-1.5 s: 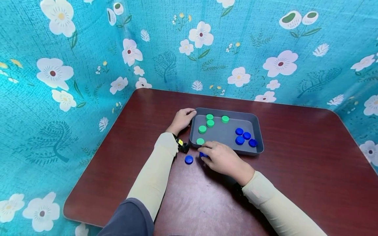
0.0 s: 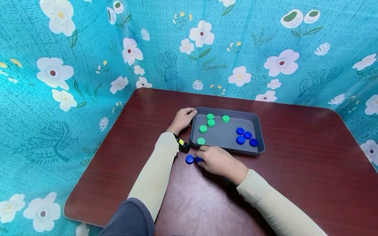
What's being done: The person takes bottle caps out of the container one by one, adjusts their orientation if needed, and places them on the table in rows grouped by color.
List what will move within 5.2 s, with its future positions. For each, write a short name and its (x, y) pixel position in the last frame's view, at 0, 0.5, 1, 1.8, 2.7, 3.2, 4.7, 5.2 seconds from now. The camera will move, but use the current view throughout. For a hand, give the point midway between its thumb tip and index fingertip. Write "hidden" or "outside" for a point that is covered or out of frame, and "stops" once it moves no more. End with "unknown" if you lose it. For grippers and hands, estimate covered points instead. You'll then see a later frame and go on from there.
right hand: (200, 160) (200, 162) (200, 162) (200, 163) (202, 163) (203, 158) (222, 143) (227, 140)

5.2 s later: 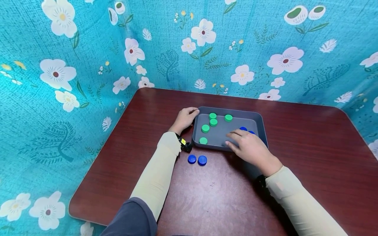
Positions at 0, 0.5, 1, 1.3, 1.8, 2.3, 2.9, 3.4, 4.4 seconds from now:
right hand: (229, 140) (232, 139) (236, 136) (237, 136) (241, 136) (242, 137) stops

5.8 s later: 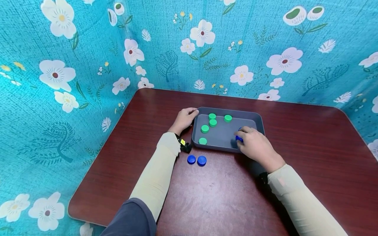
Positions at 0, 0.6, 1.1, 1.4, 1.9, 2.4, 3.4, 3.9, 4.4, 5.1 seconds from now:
blue bottle cap: (239, 138) (238, 139) (236, 140) (234, 141) (233, 143) (229, 146) (221, 150) (217, 153) (216, 155) (214, 158)
right hand: (240, 138) (238, 139) (236, 140) (234, 141) (232, 142) (229, 145) (221, 150) (217, 153) (215, 155) (214, 158)

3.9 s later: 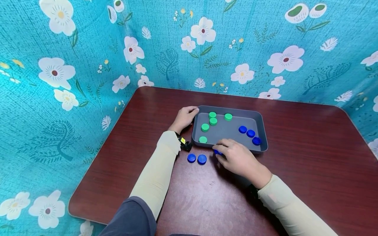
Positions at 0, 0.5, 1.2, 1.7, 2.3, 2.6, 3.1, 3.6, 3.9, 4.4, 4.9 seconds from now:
blue bottle cap: (217, 152) (216, 154) (215, 156) (213, 158) (213, 160) stops
right hand: (217, 152) (215, 154) (214, 157) (213, 159) (213, 161) stops

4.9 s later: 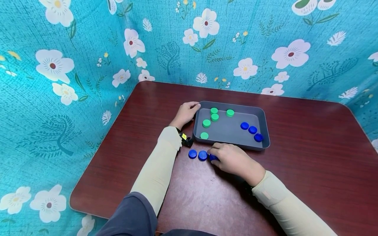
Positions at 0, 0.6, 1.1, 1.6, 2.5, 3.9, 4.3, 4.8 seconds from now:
right hand: (213, 158) (217, 158) (224, 153) (233, 145) (243, 139) (249, 135) (253, 135) (257, 136)

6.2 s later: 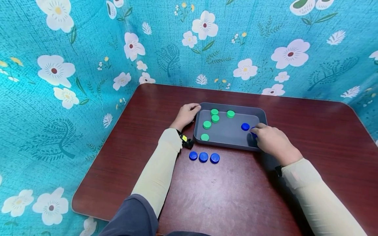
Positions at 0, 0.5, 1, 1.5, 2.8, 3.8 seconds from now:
blue bottle cap: hidden hidden hidden hidden (251, 135) (243, 140)
right hand: (258, 134) (257, 136) (260, 134) (258, 133) (252, 135) (245, 141)

